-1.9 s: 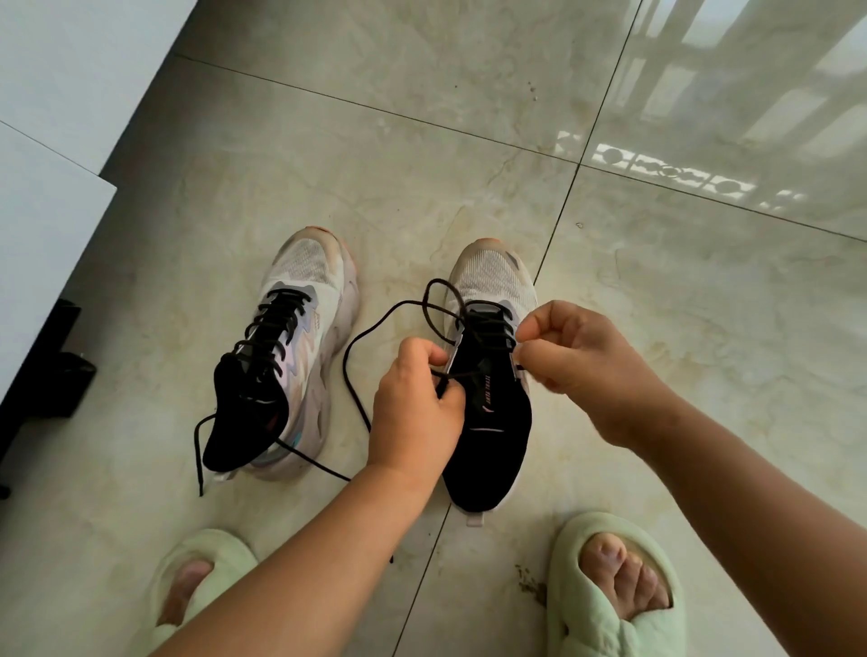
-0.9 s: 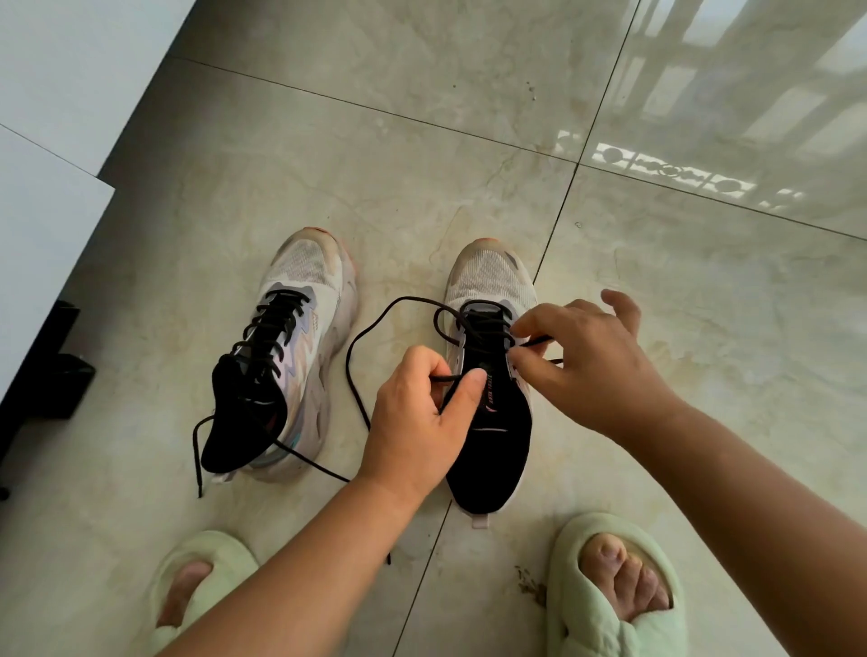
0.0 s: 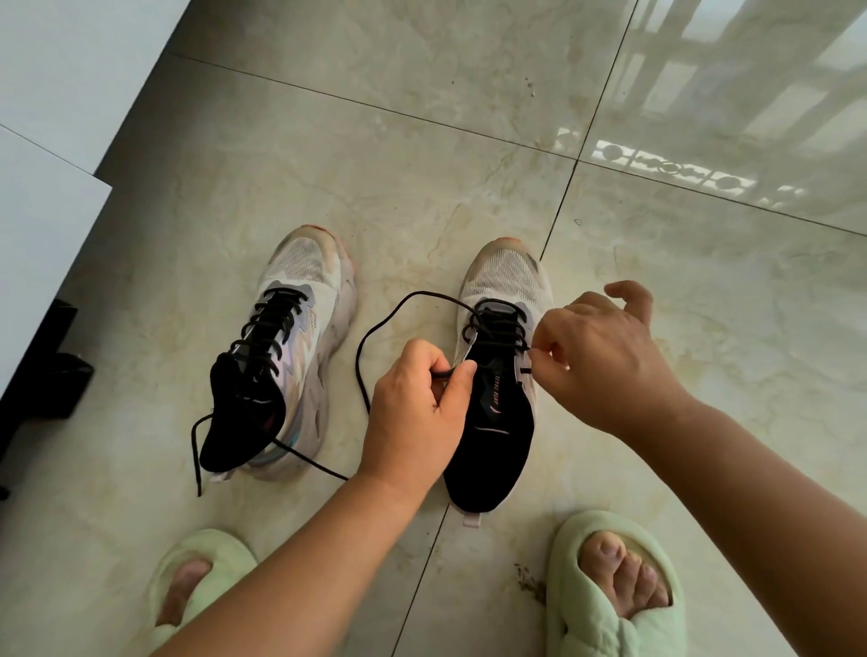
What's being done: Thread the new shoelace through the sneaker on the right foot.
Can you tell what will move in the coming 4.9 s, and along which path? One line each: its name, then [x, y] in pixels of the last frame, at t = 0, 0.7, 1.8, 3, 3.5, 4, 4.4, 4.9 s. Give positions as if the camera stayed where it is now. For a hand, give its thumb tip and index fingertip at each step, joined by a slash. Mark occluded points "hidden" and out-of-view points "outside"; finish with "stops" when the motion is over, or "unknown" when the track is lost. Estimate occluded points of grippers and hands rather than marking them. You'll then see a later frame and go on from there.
black shoelace: [485, 329] [478, 338] [485, 338] [480, 322] [480, 313] [481, 302] [467, 298] [461, 293]
left hand: [465, 361]/[438, 381] [350, 365]/[333, 387] [425, 377]/[409, 409] [384, 362]/[395, 367] [411, 347]/[415, 355] [394, 364]/[374, 397] [424, 338]/[439, 336] [438, 307]/[450, 290]
right hand: [542, 339]/[553, 355] [521, 384]/[563, 411] [536, 376]/[565, 401] [538, 303]/[521, 279] [523, 305]/[509, 301] [563, 278]/[564, 242] [480, 357]/[475, 362] [478, 366]/[478, 389]

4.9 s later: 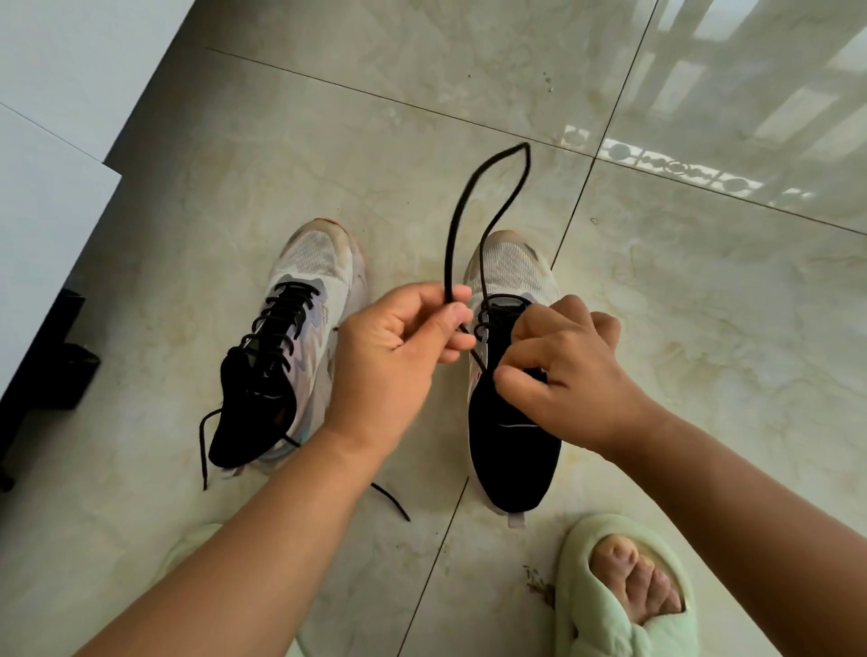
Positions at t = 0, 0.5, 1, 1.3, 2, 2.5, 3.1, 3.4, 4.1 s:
white sneaker with black tongue: [512, 373] [512, 372] [513, 371] [511, 371] [508, 372] [509, 375] [504, 372] [519, 376] [454, 345]
black shoelace: [481, 291] [485, 297] [483, 297] [482, 299] [472, 304] [468, 313] [473, 316] [508, 312] [450, 304]
left hand: [457, 305]/[471, 289] [459, 320]/[479, 306] [460, 347]/[466, 329] [462, 344]/[470, 332] [458, 351]/[459, 339] [483, 351]/[489, 340] [468, 375]/[465, 353] [484, 367]/[472, 359] [422, 343]/[424, 315]
right hand: [495, 366]/[493, 389] [486, 374]/[484, 376] [481, 359]/[476, 347] [477, 357]/[472, 352] [470, 357]/[468, 356] [488, 364]/[484, 370] [539, 377]/[547, 386] [531, 355]/[555, 356] [503, 335]/[500, 284]

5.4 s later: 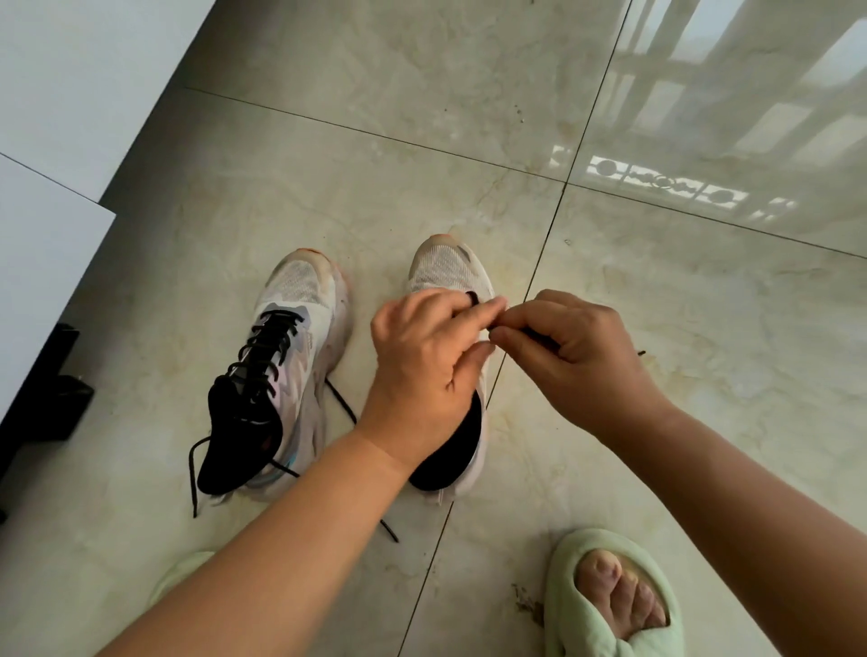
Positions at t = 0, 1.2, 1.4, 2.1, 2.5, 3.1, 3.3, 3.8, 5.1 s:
white sneaker with black tongue: [447, 364] [449, 366] [449, 366] [449, 368] [448, 367] [456, 370] [458, 371] [457, 371] [473, 379]
black shoelace: [492, 322] [454, 303] [455, 304] [459, 310] [456, 309] [462, 317] [465, 342] [459, 349] [443, 355]
left hand: [491, 338]/[500, 301] [482, 379]/[469, 369] [482, 377]/[474, 367] [465, 378]/[463, 373] [469, 373]/[466, 371] [466, 370]/[465, 379] [425, 357]/[419, 379] [391, 384]/[393, 354] [383, 345]/[385, 336]
right hand: [493, 327]/[489, 334] [488, 369]/[481, 364] [483, 360]/[476, 358] [479, 368]/[470, 368] [484, 373]/[479, 374] [472, 388]/[489, 385] [498, 378]/[514, 387] [488, 385]/[509, 392] [486, 388]/[475, 376]

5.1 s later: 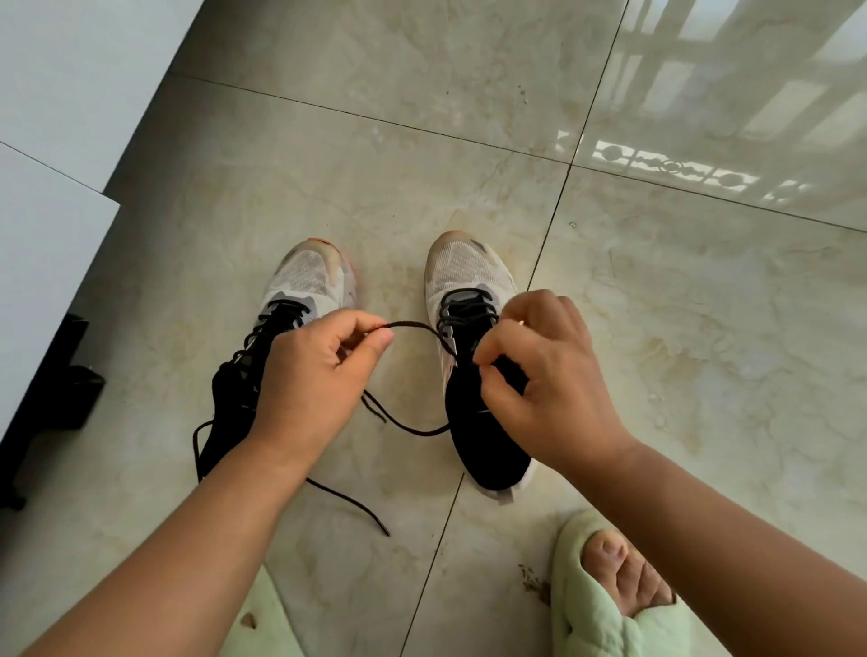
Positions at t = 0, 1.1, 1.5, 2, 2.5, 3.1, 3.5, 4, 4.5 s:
white sneaker with black tongue: [477, 362] [476, 362] [476, 362] [476, 362] [474, 364] [473, 363] [475, 366] [469, 350] [456, 345]
black shoelace: [447, 339] [468, 338] [447, 342] [468, 314] [455, 309] [454, 313] [457, 314] [465, 330] [465, 331]
left hand: [387, 329]/[388, 321] [463, 393]/[454, 409] [430, 357]/[422, 368] [360, 371]/[364, 373] [411, 370]/[428, 365] [437, 363]/[449, 356] [470, 397]/[451, 359] [421, 365]/[389, 296] [403, 357]/[401, 315]
right hand: [490, 370]/[479, 359] [495, 360]/[485, 346] [445, 356]/[437, 337] [545, 276]/[546, 300] [468, 377]/[462, 377] [452, 379]/[445, 372] [468, 378]/[473, 390] [533, 316]/[532, 320] [585, 315]/[593, 322]

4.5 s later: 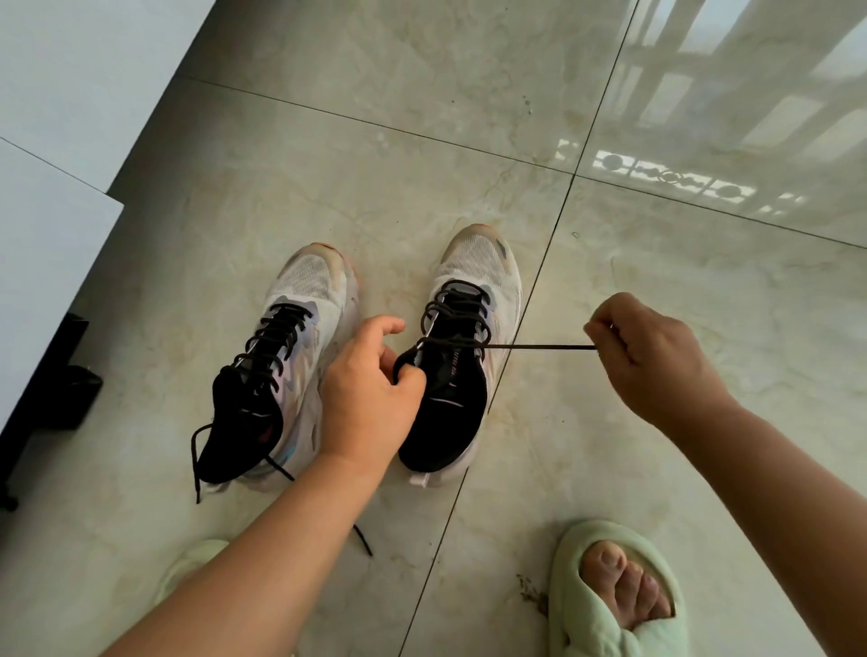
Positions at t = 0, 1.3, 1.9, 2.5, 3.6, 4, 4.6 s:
black shoelace: [467, 339] [471, 324] [470, 321] [465, 344] [459, 328] [438, 326] [458, 298]
left hand: [406, 363]/[405, 321] [474, 383]/[469, 371] [476, 375]/[473, 375] [362, 383]/[357, 389] [414, 424]/[425, 437] [407, 302]/[418, 302] [335, 318]/[341, 303]
right hand: [587, 325]/[596, 333] [511, 365]/[501, 365] [493, 388]/[503, 360] [504, 375]/[522, 403] [508, 394]/[467, 370] [477, 351]/[424, 251] [535, 269]/[526, 285]

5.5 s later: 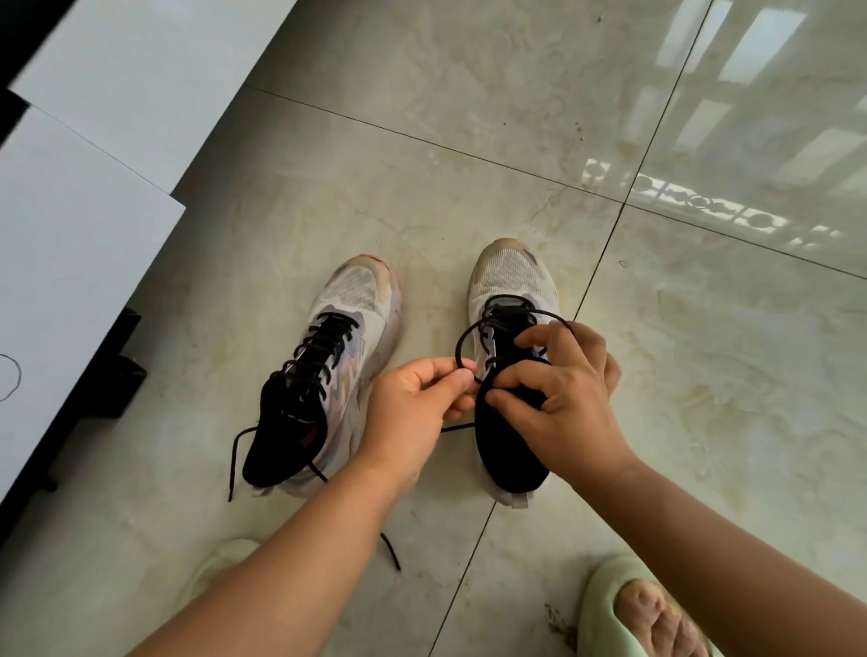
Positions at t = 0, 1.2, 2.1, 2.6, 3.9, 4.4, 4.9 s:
white sneaker with black tongue: [513, 368] [509, 367] [498, 373] [499, 371] [509, 396] [506, 421] [506, 425]
black shoelace: [501, 325] [499, 323] [490, 341] [480, 343] [507, 380] [507, 396] [507, 402]
left hand: [464, 374]/[477, 366] [475, 367]/[483, 356] [475, 386]/[478, 379] [475, 398]/[456, 340] [476, 418]/[472, 412] [484, 348]/[491, 357] [497, 359]/[489, 367]
right hand: [485, 393]/[490, 392] [490, 383]/[492, 380] [494, 393]/[496, 398] [508, 427]/[522, 434] [545, 368]/[544, 376] [527, 365]/[523, 367] [523, 368]/[525, 375]

